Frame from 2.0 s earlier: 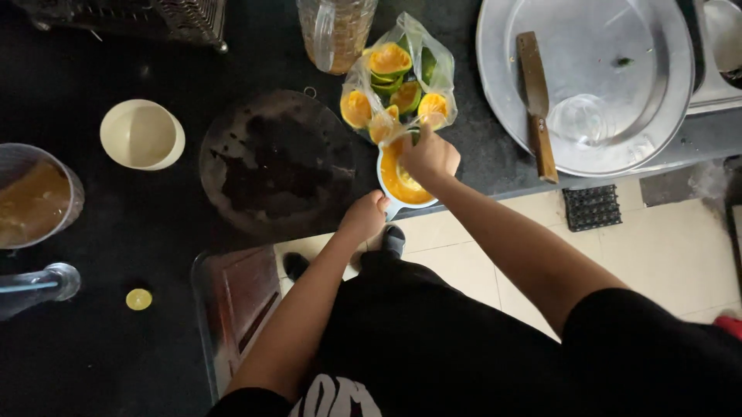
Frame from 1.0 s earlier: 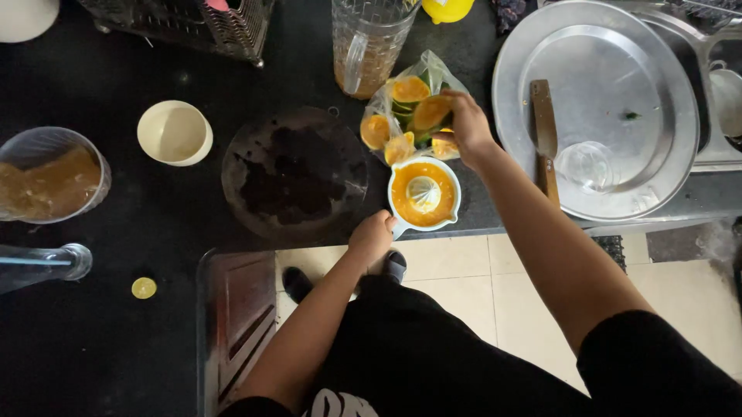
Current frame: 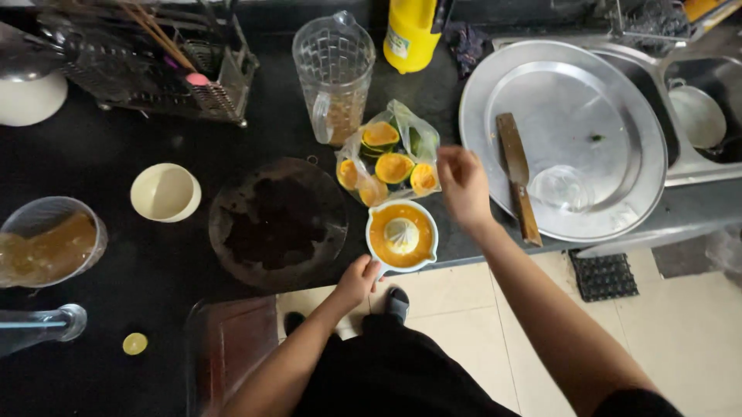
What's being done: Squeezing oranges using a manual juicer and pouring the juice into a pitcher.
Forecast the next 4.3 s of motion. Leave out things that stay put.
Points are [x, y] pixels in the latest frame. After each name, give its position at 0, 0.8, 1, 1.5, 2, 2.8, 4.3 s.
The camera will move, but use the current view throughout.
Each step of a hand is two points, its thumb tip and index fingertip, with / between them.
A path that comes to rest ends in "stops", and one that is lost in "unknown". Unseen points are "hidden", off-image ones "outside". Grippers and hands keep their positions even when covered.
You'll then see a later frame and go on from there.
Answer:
pale green manual citrus juicer: [401, 236] [379, 244] [368, 244] [348, 229] [311, 177] [279, 56] [288, 14]
perforated metal ladle: hidden [346, 61] [341, 66] [349, 64] [385, 61] [399, 65] [396, 65]
left hand: [380, 264]/[379, 275] [356, 285]/[360, 290] [346, 286]/[353, 291] [325, 274]/[334, 271] [285, 221]/[291, 222] [255, 88]/[263, 98] [267, 45]/[272, 57]
right hand: [439, 165]/[437, 157] [348, 47]/[360, 30] [351, 48]/[360, 51] [381, 93]/[371, 81] [450, 71]/[438, 60] [445, 62]/[440, 66] [438, 67]/[433, 68]

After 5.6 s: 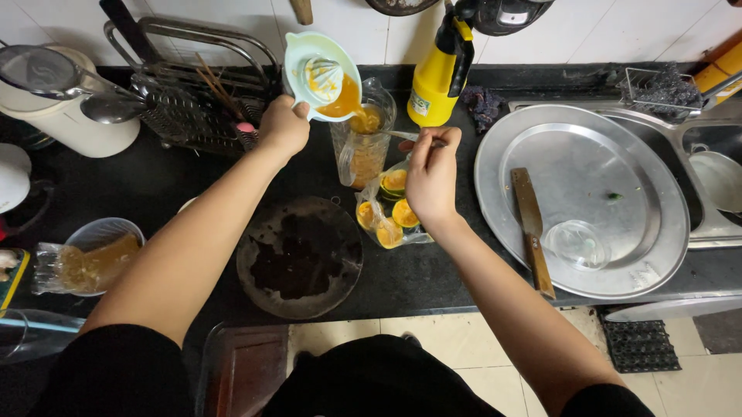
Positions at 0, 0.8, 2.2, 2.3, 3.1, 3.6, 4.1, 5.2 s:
pale green manual citrus juicer: [322, 78] [335, 72] [362, 69] [362, 68] [332, 53] [333, 54] [335, 56] [351, 67]
left hand: [302, 103]/[297, 105] [316, 105]/[307, 107] [332, 107]/[316, 107] [332, 108]/[315, 108] [309, 96]/[303, 99] [310, 96]/[303, 98] [311, 98]/[304, 101] [322, 104]/[307, 103]

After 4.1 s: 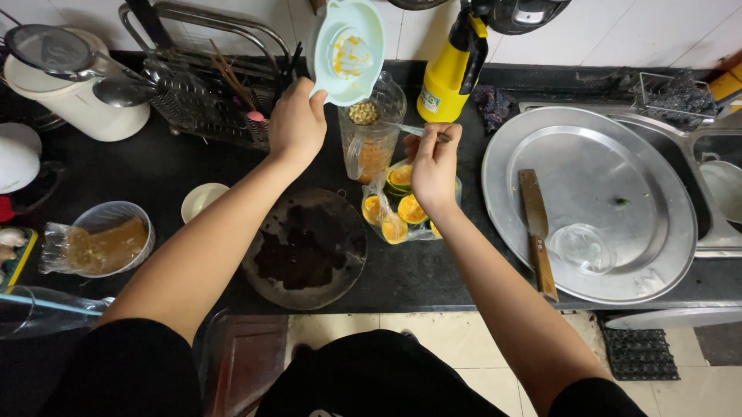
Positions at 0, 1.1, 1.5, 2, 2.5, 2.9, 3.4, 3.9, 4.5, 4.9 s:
pale green manual citrus juicer: [349, 52] [364, 64] [357, 63] [343, 65] [312, 59] [308, 67] [264, 109] [282, 171] [322, 216] [320, 223]
perforated metal ladle: [393, 125] [392, 128] [390, 128] [391, 129] [389, 128] [388, 131] [386, 128] [389, 122] [385, 111] [388, 90]
left hand: [322, 93]/[315, 96] [334, 100]/[318, 98] [330, 101]/[314, 98] [322, 99]/[311, 101] [292, 92]/[298, 104] [290, 100]/[290, 106] [253, 155]/[259, 165] [264, 209]/[272, 218] [295, 244]/[300, 258] [291, 253]/[299, 265]
right hand: [434, 128]/[428, 130] [433, 130]/[428, 130] [433, 131]/[427, 131] [434, 131]/[427, 133] [432, 131]/[426, 133] [430, 133]/[425, 133] [435, 130]/[427, 133] [452, 126]/[445, 128] [459, 108]/[453, 113] [460, 68]/[460, 76]

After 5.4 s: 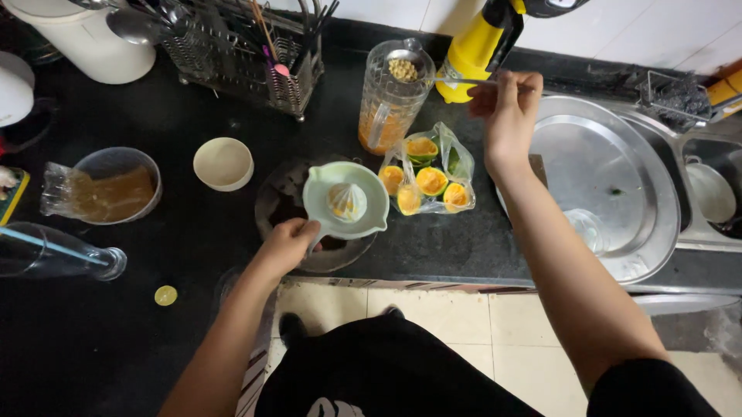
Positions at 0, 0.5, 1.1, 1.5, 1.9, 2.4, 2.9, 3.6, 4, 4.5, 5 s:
pale green manual citrus juicer: [345, 200] [397, 246] [403, 253] [403, 252] [411, 246] [415, 239] [418, 240] [426, 235] stops
perforated metal ladle: [441, 79] [476, 159] [452, 168] [457, 167] [454, 172] [460, 176] [458, 90] [417, 84] stops
wooden-handled knife: [538, 171] [538, 171] [538, 171] [538, 171] [538, 171] [538, 171] [538, 171] [538, 171] [538, 171] [538, 171] [664, 144]
clear plastic bag of oranges and peels: [427, 171] [427, 171] [427, 171] [427, 171] [427, 171] [427, 171] [427, 171] [427, 171] [427, 165] [441, 162] [441, 162]
left hand: [314, 226]/[319, 241] [364, 258]/[359, 269] [372, 266]/[367, 274] [372, 265]/[367, 272] [381, 259]/[379, 271] [390, 258]/[385, 268] [389, 265]/[385, 260] [377, 265]/[378, 260] [368, 265]/[366, 259] [430, 208]/[437, 208] [431, 166]/[436, 139]
right hand: [512, 74]/[510, 80] [536, 191]/[530, 172] [468, 228]/[462, 209] [493, 214]/[486, 196] [515, 212]/[507, 201] [514, 231]/[506, 220] [540, 134]/[523, 124] [442, 77]/[440, 78] [444, 187]/[435, 186] [495, 183]/[492, 172] [521, 249]/[534, 237]

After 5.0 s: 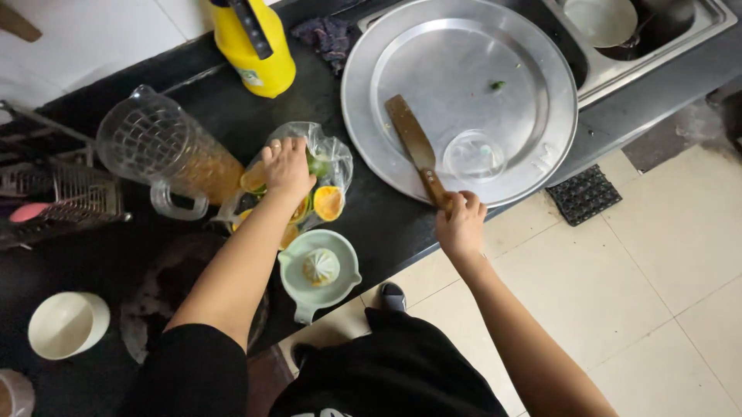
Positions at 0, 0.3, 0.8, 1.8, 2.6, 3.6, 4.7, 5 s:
wooden-handled knife: [420, 154] [421, 146] [360, 180] outside outside [105, 399] [137, 371] [275, 274]
green-skinned orange: [311, 162] [316, 161] [229, 251] [185, 299] [176, 308] [192, 292] [155, 280] [163, 278]
left hand: [311, 177]/[299, 146] [324, 181]/[307, 142] [227, 245]/[233, 256] [182, 292]/[186, 299] [178, 297]/[187, 307] [185, 298]/[186, 300] [150, 291]/[130, 279] [287, 216]/[289, 202]
right hand: [440, 214]/[447, 196] [434, 214]/[443, 182] [393, 251]/[401, 209] [280, 353]/[245, 336] [219, 344]/[187, 325] [268, 344]/[240, 326] [291, 336]/[272, 301] [373, 288]/[372, 248]

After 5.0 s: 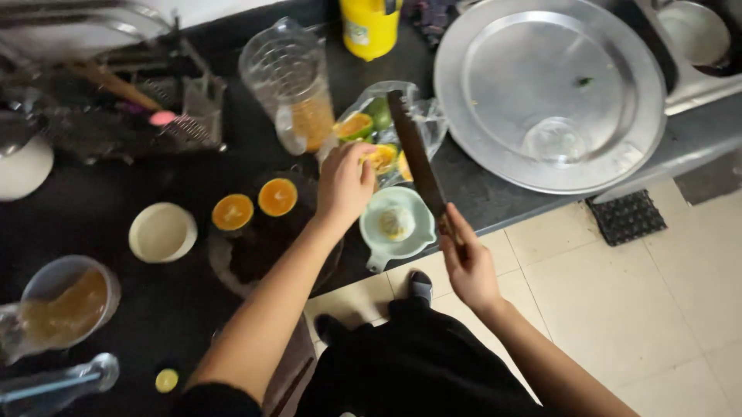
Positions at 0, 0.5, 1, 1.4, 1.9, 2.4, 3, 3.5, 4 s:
wooden-handled knife: [422, 171] [491, 165] [499, 160] [370, 193] [279, 272] [272, 276] [271, 271] [286, 275] [320, 271]
green-skinned orange: [379, 114] [370, 108] [402, 111] [303, 236] [253, 260] [247, 261] [243, 262] [248, 260] [243, 269]
left hand: [369, 165]/[374, 151] [375, 122]/[362, 93] [416, 125]/[388, 107] [310, 226]/[292, 235] [254, 256]/[249, 265] [248, 252]/[252, 265] [248, 254]/[244, 269] [250, 257]/[254, 276] [240, 272]/[223, 273]
right hand: [444, 242]/[449, 203] [503, 229]/[509, 198] [511, 228]/[517, 195] [425, 263]/[420, 224] [358, 301]/[326, 280] [351, 299]/[317, 283] [328, 301]/[300, 280] [336, 299]/[312, 281] [376, 302]/[352, 280]

